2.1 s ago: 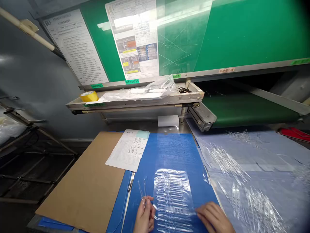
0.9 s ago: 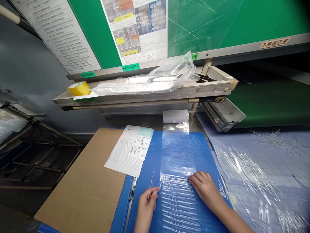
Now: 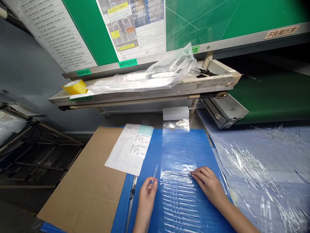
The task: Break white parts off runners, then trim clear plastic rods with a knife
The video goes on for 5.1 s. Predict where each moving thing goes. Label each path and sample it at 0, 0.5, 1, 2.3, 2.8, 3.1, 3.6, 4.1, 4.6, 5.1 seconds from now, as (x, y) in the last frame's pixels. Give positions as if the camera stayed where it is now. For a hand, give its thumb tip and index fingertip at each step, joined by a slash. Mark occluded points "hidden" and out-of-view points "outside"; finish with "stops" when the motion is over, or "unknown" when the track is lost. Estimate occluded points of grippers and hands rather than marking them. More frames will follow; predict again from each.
yellow utility knife: hidden hidden hidden outside outside outside (181, 169) (171, 166) (213, 177) (228, 177)
clear plastic rod: (155, 175) (162, 177) (178, 174) hidden hidden hidden hidden hidden hidden hidden
left hand: (156, 179)/(158, 183) (159, 179)/(164, 184) (166, 172)/(171, 171) (181, 185)/(176, 171) (181, 187)/(176, 171) (177, 187)/(172, 174) (178, 188)/(172, 174) (177, 188)/(171, 173) (174, 190)/(170, 175) (171, 202)/(168, 185)
right hand: (194, 175)/(190, 174) (191, 175)/(187, 173) (192, 179)/(188, 179) outside outside unknown

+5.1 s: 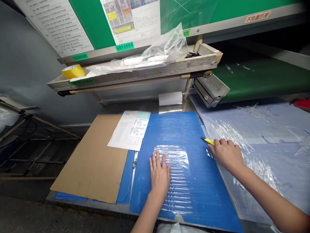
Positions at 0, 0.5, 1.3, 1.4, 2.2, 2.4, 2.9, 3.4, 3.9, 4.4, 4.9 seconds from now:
yellow utility knife: (211, 142) (218, 146) stops
left hand: (167, 165)/(164, 153) (166, 175)/(164, 162) stops
right hand: (210, 144)/(214, 144) (205, 225)/(191, 212) (199, 207)/(188, 198) (199, 206)/(189, 197) (193, 190)/(185, 182) (193, 187)/(184, 180) (190, 181)/(182, 173) (188, 174)/(181, 168) (186, 168)/(180, 161) (185, 164)/(179, 159) (183, 160)/(177, 154)

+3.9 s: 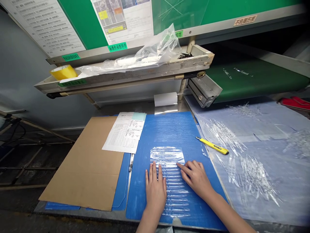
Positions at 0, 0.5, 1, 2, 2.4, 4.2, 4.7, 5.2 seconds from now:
clear film sheet with rows of rods: (170, 181) (170, 181) (170, 181) (167, 172) (165, 158) outside hidden hidden
right hand: (182, 169)/(176, 163) (181, 165)/(176, 160) (179, 161)/(174, 155) (172, 150)/(172, 145) (168, 151)/(167, 148) unknown

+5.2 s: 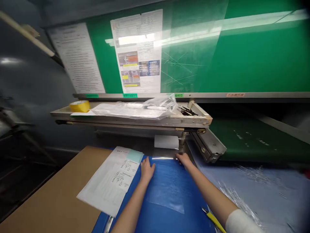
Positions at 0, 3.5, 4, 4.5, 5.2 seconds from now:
yellow utility knife: (215, 220) hidden outside hidden hidden
small clear film sheet: (166, 186) outside stops
left hand: (154, 161)/(152, 156) outside outside unknown

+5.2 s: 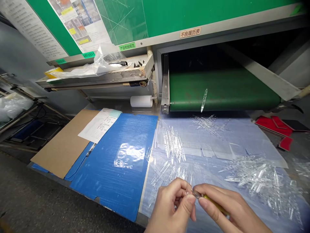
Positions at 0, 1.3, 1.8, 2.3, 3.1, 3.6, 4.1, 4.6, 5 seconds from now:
yellow utility knife: (210, 201) (215, 202) (217, 201) hidden hidden (216, 121) (219, 124) (180, 138) (192, 145)
clear plastic rod: (188, 195) (193, 196) (197, 197) hidden hidden hidden hidden hidden hidden
clear plastic rod: (204, 100) (204, 100) (204, 100) (204, 100) (204, 100) (204, 100) (202, 116) (173, 134) (181, 126)
left hand: (196, 190)/(193, 201) (204, 194)/(199, 206) (208, 196)/(202, 211) (229, 207)/(216, 222) (160, 170)/(160, 165) (161, 178)/(163, 170) unknown
right hand: (197, 200)/(199, 215) (202, 202)/(204, 216) (206, 200)/(206, 208) unknown

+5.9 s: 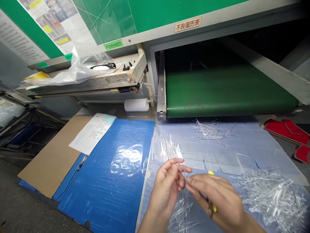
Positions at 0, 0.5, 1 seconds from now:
yellow utility knife: (212, 199) (203, 189) (203, 189)
left hand: (175, 162)/(181, 163) (187, 178)/(189, 184) (188, 181)/(188, 194)
right hand: (192, 189)/(187, 187) (191, 184)/(193, 197) (191, 186)/(195, 201)

